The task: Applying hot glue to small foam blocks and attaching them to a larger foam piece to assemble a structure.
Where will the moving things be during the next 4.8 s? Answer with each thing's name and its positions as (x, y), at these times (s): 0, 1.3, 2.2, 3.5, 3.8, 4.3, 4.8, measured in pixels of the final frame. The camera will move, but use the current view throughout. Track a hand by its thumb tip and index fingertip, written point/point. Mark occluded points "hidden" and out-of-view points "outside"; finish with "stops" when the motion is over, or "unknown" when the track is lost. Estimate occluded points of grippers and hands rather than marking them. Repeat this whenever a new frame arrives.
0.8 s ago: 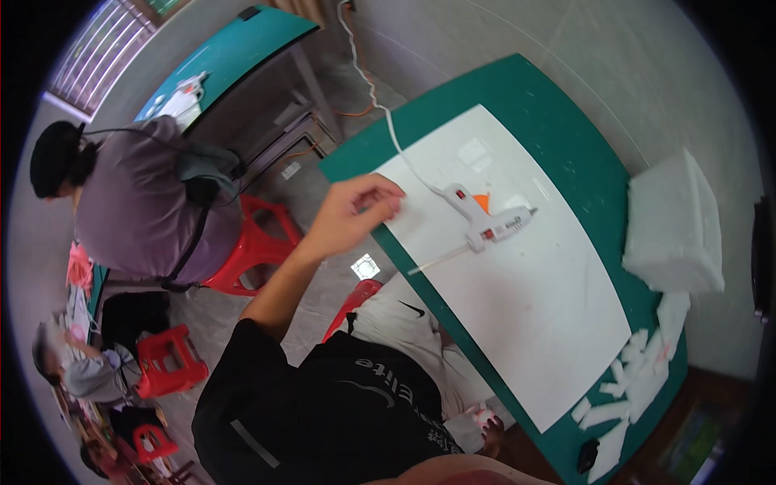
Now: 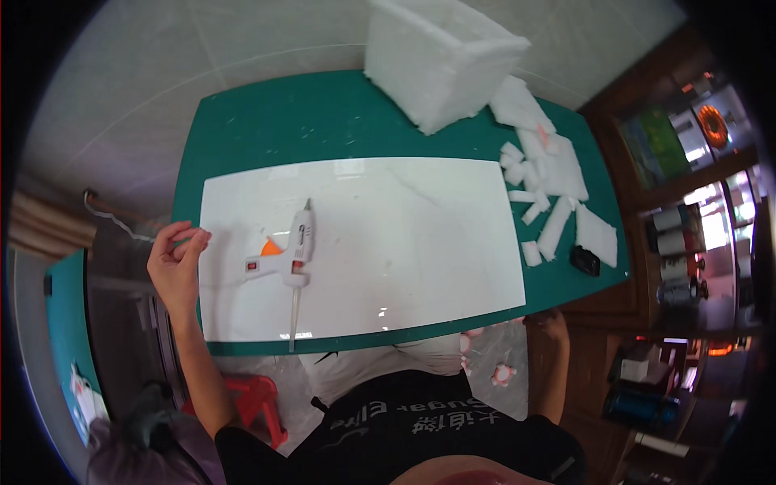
small pink tool: (544, 138) (551, 136) (566, 164) hidden hidden hidden hidden
left hand: (197, 231)/(187, 221) (217, 144)/(220, 140) (188, 156)/(190, 152) (192, 162)/(192, 159) stops
right hand: (541, 314)/(540, 304) (558, 143)/(560, 131) (559, 157)/(564, 157) (549, 169)/(550, 167) (545, 173)/(547, 169) (547, 173)/(550, 174) (552, 178)/(552, 175)

